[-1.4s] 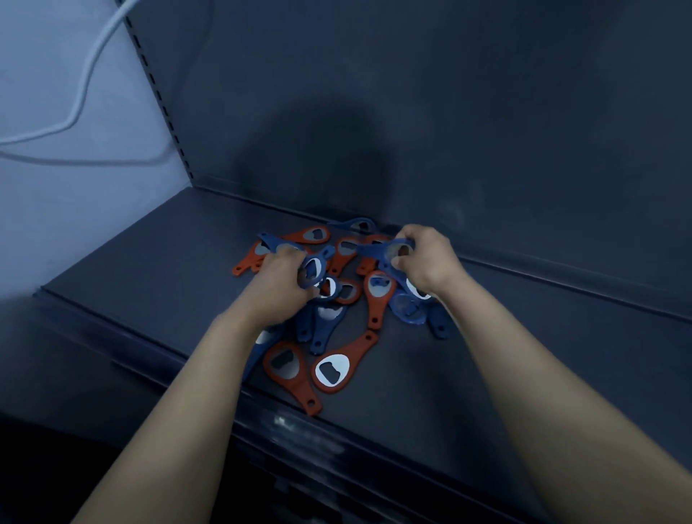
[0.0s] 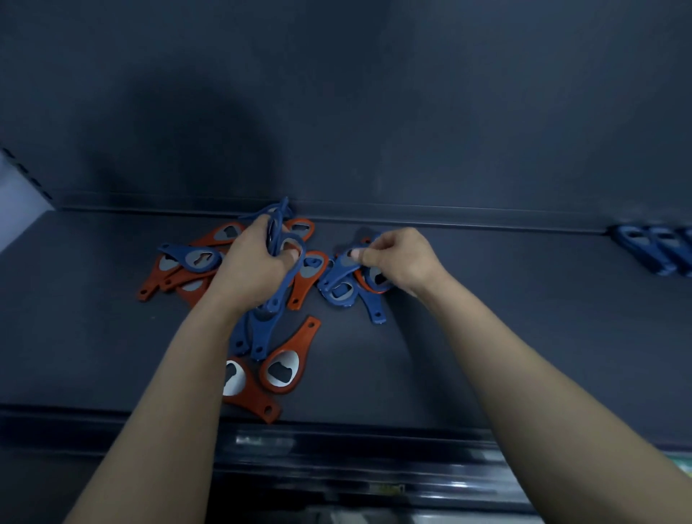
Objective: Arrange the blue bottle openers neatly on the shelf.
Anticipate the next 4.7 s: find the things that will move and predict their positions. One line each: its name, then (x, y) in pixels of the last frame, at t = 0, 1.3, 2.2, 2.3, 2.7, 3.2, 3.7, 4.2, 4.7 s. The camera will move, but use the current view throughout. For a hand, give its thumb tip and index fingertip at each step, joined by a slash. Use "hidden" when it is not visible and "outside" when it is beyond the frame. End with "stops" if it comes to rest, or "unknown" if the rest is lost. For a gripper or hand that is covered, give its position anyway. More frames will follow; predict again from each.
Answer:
bunch of blue bottle openers: (280, 238) (324, 296) (628, 300) (640, 306) (657, 318) (636, 325) (640, 324) stops
pair of blue bottle openers: (345, 266) (362, 273) outside outside outside outside outside outside outside
left hand: (296, 242)/(288, 237) (341, 296)/(329, 295) (644, 299)/(637, 288) (658, 309)/(645, 295) (671, 324)/(651, 308) (650, 325)/(612, 307) (651, 322)/(617, 298) (650, 336)/(648, 306) (664, 345)/(618, 309)
right hand: (353, 252)/(370, 263) (369, 280)/(373, 283) outside outside outside outside outside outside outside

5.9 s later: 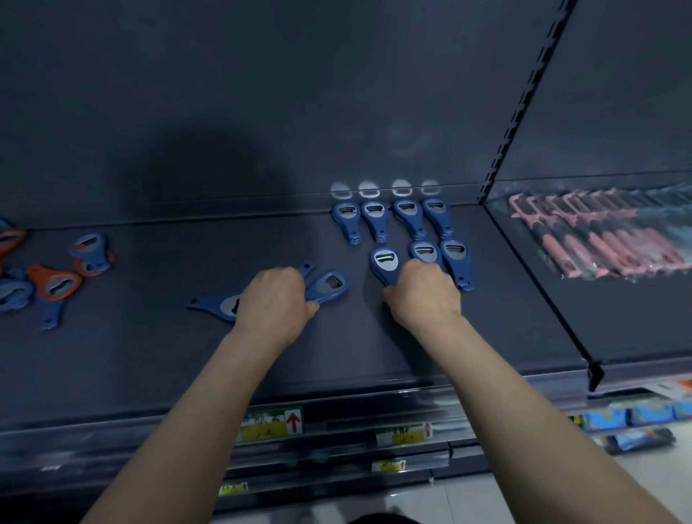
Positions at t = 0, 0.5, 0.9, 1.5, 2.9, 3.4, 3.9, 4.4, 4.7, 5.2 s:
bunch of blue bottle openers: (323, 288) (348, 275) (351, 273) (355, 264) hidden (354, 263) stops
small stack of blue bottle openers: hidden (277, 294) (277, 294) (277, 294) (302, 254) (227, 272) (227, 276) (336, 249) (410, 242) (445, 241)
blue bottle opener: (218, 307) (218, 307) (218, 307) (218, 307) (267, 278) (197, 285) (204, 287) (289, 261) (320, 261) (392, 263)
left hand: (314, 297)/(294, 300) (351, 290)/(333, 289) (358, 303)/(352, 278) (364, 294)/(361, 279) (254, 287)/(241, 278) (177, 294)/(158, 290) (172, 296)/(167, 293) (271, 269)/(263, 252) (312, 268)/(304, 251) (377, 262)/(385, 247)
right hand: (394, 286)/(406, 288) (394, 289)/(409, 288) (404, 294)/(410, 289) (395, 287)/(419, 293) (322, 264)/(336, 270) (242, 279)/(255, 279) (250, 289)/(255, 288) (351, 267)/(365, 273) (422, 263)/(438, 266) (445, 259)/(469, 264)

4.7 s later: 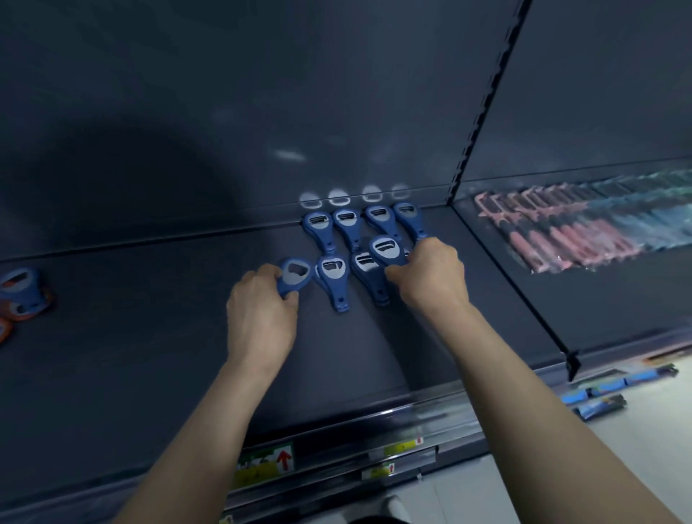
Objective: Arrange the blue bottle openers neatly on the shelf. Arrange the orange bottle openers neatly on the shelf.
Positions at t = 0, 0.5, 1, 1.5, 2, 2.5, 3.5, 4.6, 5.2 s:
small stack of blue bottle openers: (388, 252) (423, 247) (425, 246) (436, 254) (437, 256) (439, 255) (442, 254) (436, 265) hidden
blue bottle opener: (294, 276) (375, 269) (382, 271) (383, 269) (376, 272) (361, 261) (335, 269) hidden (325, 277)
left hand: (288, 286)/(277, 268) (355, 274)/(362, 257) (361, 269)/(372, 263) (361, 268)/(373, 265) (354, 272)/(365, 269) (349, 267)/(350, 263) (394, 283)/(366, 270) (244, 315)/(233, 301) outside
right hand: (401, 271)/(419, 274) (423, 265)/(447, 269) (430, 253)/(454, 265) (434, 265)/(463, 277) (448, 277)/(458, 276) (398, 252)/(397, 247) (438, 258)/(461, 252) (304, 283)/(312, 267) outside/(13, 340)

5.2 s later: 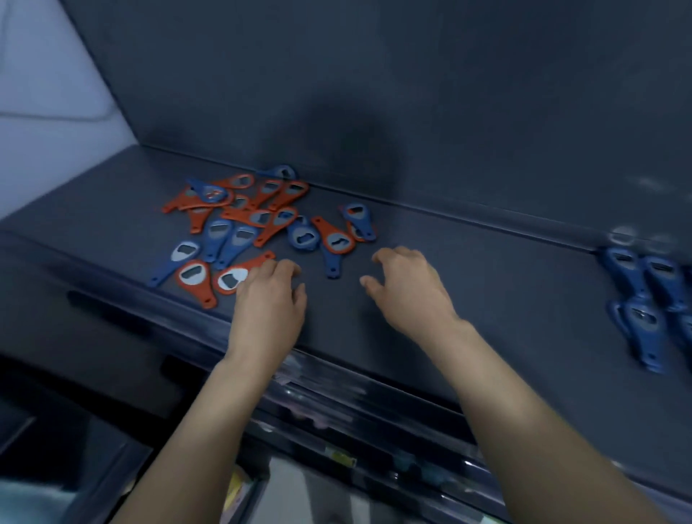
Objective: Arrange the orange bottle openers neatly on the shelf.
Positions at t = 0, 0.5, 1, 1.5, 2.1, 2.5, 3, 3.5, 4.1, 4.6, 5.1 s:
stack of blue bottle openers: (180, 258) (180, 258) (208, 238) (262, 245) (274, 241) (263, 250) (289, 241) (319, 210) (453, 266) (448, 277) (438, 266)
pair of blue bottle openers: (359, 219) (359, 219) (359, 219) (352, 210) (360, 211) (357, 212) (398, 223) (431, 248) (504, 282) (509, 274) (499, 279)
left hand: (297, 283)/(294, 269) (171, 276)/(164, 264) (196, 256)/(196, 249) (278, 231)/(250, 216) (281, 251)/(288, 226) (253, 265)/(260, 236) (270, 253)/(266, 239) (313, 228)/(306, 224) (446, 278)/(432, 269) (438, 291)/(415, 262) (433, 269)/(412, 261)
right hand: (363, 270)/(375, 258) (283, 240)/(299, 225) (301, 235)/(312, 227) (319, 236)/(335, 234) (355, 219)/(379, 211) (351, 221)/(373, 218) (393, 235)/(398, 232) (430, 265)/(440, 256) (527, 292)/(532, 276) (523, 267)/(531, 261) (501, 290)/(521, 271)

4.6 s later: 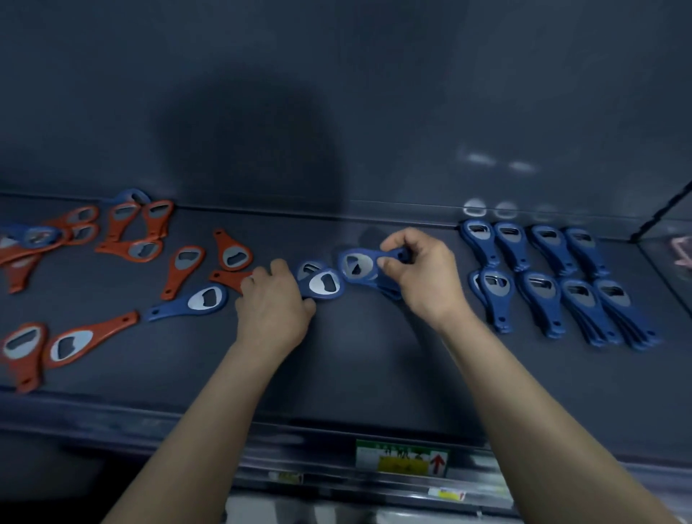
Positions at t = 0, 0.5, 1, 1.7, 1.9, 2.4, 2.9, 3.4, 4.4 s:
stack of blue bottle openers: (319, 281) (305, 272) (310, 274) (367, 250) (382, 247) (388, 245) (406, 260) (448, 291) (457, 292)
pair of blue bottle openers: (368, 268) (370, 273) (377, 269) (432, 255) (438, 249) (443, 240) stops
left hand: (309, 298)/(282, 273) (299, 278)/(276, 273) (296, 285)/(281, 288) (349, 256)/(341, 256) (367, 255)/(358, 254) (372, 259)/(367, 257) (393, 273)/(389, 267) (440, 308)/(430, 298) (467, 331)/(472, 302)
right hand: (381, 258)/(383, 252) (370, 283)/(389, 259) (383, 282)/(402, 292) (436, 271)/(449, 279) (452, 267)/(456, 269) (457, 265)/(460, 258) (481, 247)/(478, 246) (523, 266)/(511, 269) (514, 316)/(521, 308)

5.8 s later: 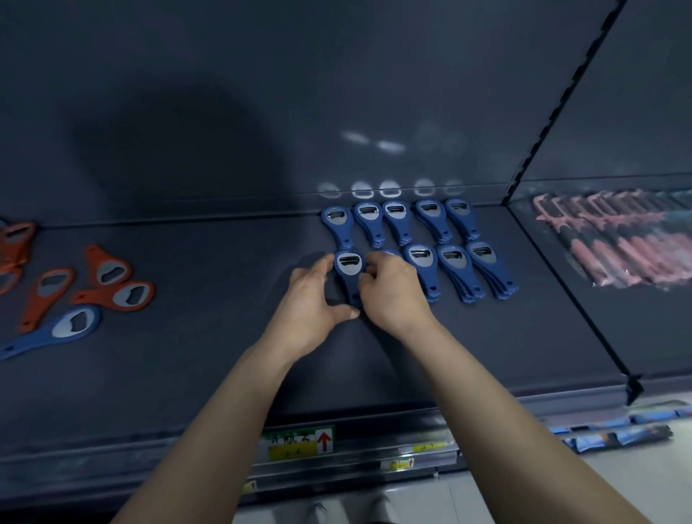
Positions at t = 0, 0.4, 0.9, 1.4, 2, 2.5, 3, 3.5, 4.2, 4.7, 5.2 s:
blue bottle opener: hidden hidden outside outside outside outside outside outside (77, 345) (164, 295) (220, 296)
blue bottle opener: hidden hidden outside outside outside outside outside (64, 266) (163, 296) (228, 284) (260, 282)
blue bottle opener: (59, 330) (59, 330) (59, 330) (59, 330) (59, 330) (59, 330) (59, 330) (59, 330) (123, 339) (184, 296) (229, 298)
orange bottle opener: (120, 296) (120, 296) (120, 296) (120, 296) (120, 296) (120, 296) (120, 296) (120, 296) (120, 296) (209, 320) (241, 328)
left hand: (358, 310)/(333, 248) (354, 314)/(326, 249) (221, 317)/(215, 284) outside outside outside outside outside (98, 353)/(79, 334) (173, 308)/(171, 281) (221, 311)/(218, 284)
right hand: (368, 272)/(360, 271) (389, 256)/(375, 242) (270, 276)/(274, 260) (39, 326)/(58, 310) outside outside outside (82, 250)/(61, 249) (168, 281)/(160, 286) (235, 298)/(248, 279) (282, 311)/(280, 309)

